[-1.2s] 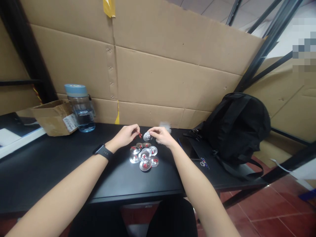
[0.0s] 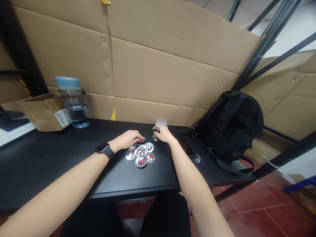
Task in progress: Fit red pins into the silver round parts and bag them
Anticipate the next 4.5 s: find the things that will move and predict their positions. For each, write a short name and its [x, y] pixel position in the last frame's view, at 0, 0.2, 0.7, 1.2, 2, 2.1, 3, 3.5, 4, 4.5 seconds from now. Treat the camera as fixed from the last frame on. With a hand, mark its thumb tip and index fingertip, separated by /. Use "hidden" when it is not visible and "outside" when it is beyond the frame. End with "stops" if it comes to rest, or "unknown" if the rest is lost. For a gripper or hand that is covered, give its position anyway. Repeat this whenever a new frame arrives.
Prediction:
silver round part: [141, 140] [140, 139] [142, 140] [142, 132] [156, 136] [156, 136] hidden hidden hidden hidden
silver round part: [136, 143] [136, 143] [136, 143] [136, 143] [136, 143] [136, 143] [140, 133] [141, 130] [157, 127] [156, 136]
red pin: [141, 140] [139, 138] [141, 139] [142, 132] [129, 132] [129, 132] hidden hidden hidden hidden
red pin: [136, 143] [136, 143] [136, 143] [136, 143] [136, 143] [136, 143] [141, 135] [141, 132] [128, 131] hidden
left hand: [142, 140]/[145, 142] [140, 139]/[140, 142] [140, 139]/[143, 141] [142, 131]/[142, 128] [128, 133]/[128, 130] [130, 134]/[130, 132] [139, 131]/[140, 134] [139, 129]/[138, 134] [130, 129]/[126, 133] [132, 146]/[131, 146]
right hand: [155, 133]/[153, 130] [151, 133]/[149, 131] [148, 135]/[145, 133] [139, 141]/[140, 129] [155, 140]/[156, 136] [154, 140]/[155, 136] [144, 142]/[143, 126] [137, 136]/[137, 127] [156, 133]/[155, 124] [155, 141]/[154, 135]

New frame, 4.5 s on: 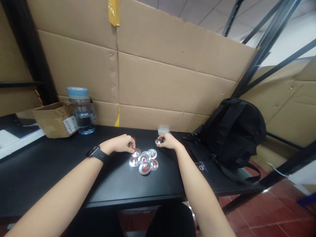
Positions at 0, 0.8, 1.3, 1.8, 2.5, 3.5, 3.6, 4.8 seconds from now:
silver round part: [136, 152] [142, 141] [146, 135] [145, 137] [159, 137] [159, 142] [159, 143] hidden
silver round part: [152, 154] [152, 154] [152, 154] [152, 154] [152, 154] [152, 154] [152, 154] [147, 140]
red pin: [135, 150] [142, 140] [146, 134] [142, 137] [132, 142] hidden hidden hidden
red pin: [152, 155] [152, 155] [152, 155] [152, 155] [152, 155] [152, 155] [152, 155] [145, 140]
left hand: [135, 153]/[134, 152] [143, 140]/[144, 140] [144, 139]/[143, 136] [143, 139]/[143, 139] [131, 143]/[136, 145] [134, 138]/[133, 139] [136, 138]/[135, 140] [146, 140]/[145, 141]
right hand: [157, 147]/[157, 141] [140, 148]/[146, 145] [142, 143]/[144, 129] [141, 145]/[143, 135] [156, 141]/[158, 135] [156, 145]/[160, 140] [156, 145]/[159, 141] [144, 139]/[147, 142]

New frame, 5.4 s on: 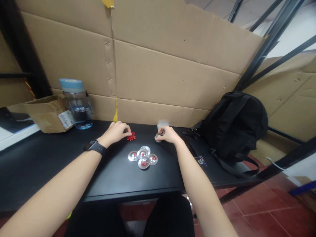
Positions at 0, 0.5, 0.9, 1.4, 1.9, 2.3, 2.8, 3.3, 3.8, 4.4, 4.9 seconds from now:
silver round part: [142, 154] [143, 151] [143, 145] [143, 133] [143, 128] [150, 129] [158, 136] hidden hidden hidden hidden
silver round part: [146, 149] [146, 149] [146, 149] [146, 149] [146, 149] [146, 149] [146, 149] [147, 147] [145, 132] [144, 131] [158, 136]
red pin: [142, 154] [143, 152] [146, 144] [143, 131] [144, 128] [136, 129] hidden hidden hidden hidden hidden
red pin: hidden hidden hidden [146, 149] [146, 149] [146, 149] [146, 149] [147, 146] [144, 132] [142, 131] [132, 134]
left hand: [131, 133]/[129, 134] [142, 153]/[146, 154] [147, 145]/[146, 146] [144, 131]/[143, 132] [142, 130]/[139, 122] [133, 131]/[135, 125] [136, 134]/[140, 135] [141, 138]/[140, 140] [144, 134]/[144, 132] [143, 134]/[145, 134] [132, 134]/[133, 134]
right hand: [156, 140]/[159, 135] [155, 142]/[155, 137] [153, 137]/[153, 133] [141, 140]/[143, 132] [143, 135]/[146, 125] [150, 134]/[151, 127] [158, 141]/[156, 135] [144, 148]/[146, 146] [144, 126]/[148, 131] [142, 132]/[146, 132] [155, 140]/[157, 134]

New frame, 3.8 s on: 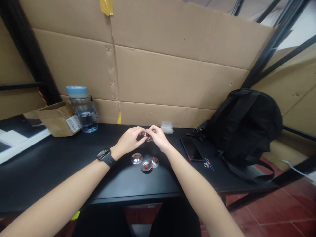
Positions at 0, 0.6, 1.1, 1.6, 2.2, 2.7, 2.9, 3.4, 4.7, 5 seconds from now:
silver round part: [147, 135] [145, 134] [160, 138] [160, 139] hidden hidden hidden hidden hidden hidden
silver round part: [137, 159] [137, 159] [137, 159] [136, 159] [148, 142] [147, 142] [148, 143] [146, 143] [145, 135] [151, 133]
red pin: [146, 135] [144, 134] [135, 137] hidden hidden hidden hidden hidden hidden hidden
red pin: [137, 159] [137, 159] [137, 159] [137, 156] [145, 141] [145, 141] [145, 142] [145, 141] [144, 135] [139, 132]
left hand: [146, 137]/[146, 135] [145, 137]/[147, 137] [135, 137]/[136, 137] [137, 157]/[137, 159] [145, 141]/[145, 142] [144, 139]/[145, 140] [144, 140]/[145, 141] [145, 139]/[145, 140] [143, 136]/[143, 137] [137, 131]/[135, 134]
right hand: [146, 129]/[150, 133] [144, 135]/[148, 134] [158, 143]/[160, 136] [157, 143]/[159, 139] [144, 150]/[143, 142] [142, 151]/[141, 142] [142, 152]/[142, 145] [144, 146]/[144, 142] [143, 139]/[144, 132] [148, 138]/[149, 131]

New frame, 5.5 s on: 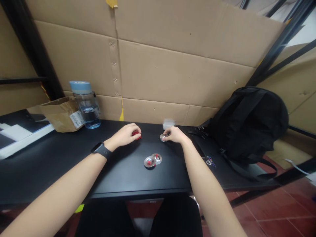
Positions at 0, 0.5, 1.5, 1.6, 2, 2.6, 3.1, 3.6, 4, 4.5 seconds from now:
silver round part: [157, 159] [157, 158] [148, 134] [149, 133] [155, 130] [164, 137] [164, 136] [164, 136] hidden hidden
silver round part: [150, 162] [150, 162] [150, 162] [150, 162] [150, 162] [150, 162] [143, 159] [138, 157] [146, 140] [150, 141]
red pin: [157, 157] [156, 155] [147, 134] [148, 134] [144, 131] [136, 133] hidden hidden hidden hidden
red pin: [149, 163] [149, 163] [149, 163] [149, 163] [149, 163] [149, 163] [142, 160] [141, 157] [148, 143] [141, 137]
left hand: [141, 135]/[140, 135] [144, 143]/[145, 145] [147, 134]/[147, 136] [147, 134]/[147, 136] [141, 132]/[140, 133] [137, 133]/[134, 134] [142, 134]/[141, 136] [143, 136]/[142, 137] [145, 140]/[145, 142] [141, 133]/[140, 136]
right hand: [163, 141]/[164, 136] [156, 154]/[155, 153] [148, 136]/[150, 133] [147, 140]/[150, 132] [151, 136]/[155, 129] [164, 141]/[164, 135] [150, 157]/[149, 157] [144, 158]/[141, 158] [148, 140]/[146, 140] [151, 141]/[149, 140]

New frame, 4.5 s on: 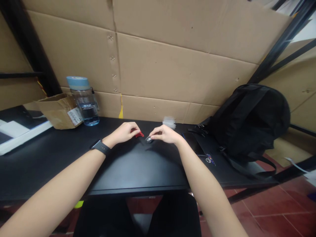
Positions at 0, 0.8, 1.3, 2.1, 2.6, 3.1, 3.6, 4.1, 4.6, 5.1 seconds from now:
silver round part: [149, 139] [163, 134] [163, 135] [163, 135] [163, 135] [163, 135] [163, 135] [163, 134] [162, 130] [151, 127]
red pin: hidden hidden hidden hidden hidden hidden hidden hidden [140, 129] [147, 127]
small clear plastic bag: hidden hidden hidden [169, 122] [169, 123] [169, 124] [152, 128] [152, 129] [152, 129] hidden
left hand: [141, 130]/[139, 133] [135, 129]/[131, 131] [137, 138]/[133, 127] [135, 139]/[133, 127] [135, 140]/[133, 128] [134, 140]/[133, 129] [137, 133]/[137, 127] [140, 132]/[140, 133] [140, 129]/[140, 130] [146, 128]/[146, 129]
right hand: [151, 138]/[149, 137] [165, 131]/[164, 132] [158, 143]/[165, 129] [165, 135]/[169, 132] [170, 129]/[170, 125] [165, 131]/[166, 131] [154, 134]/[152, 129] [161, 139]/[160, 133] [158, 134]/[158, 128] [148, 133]/[151, 121]

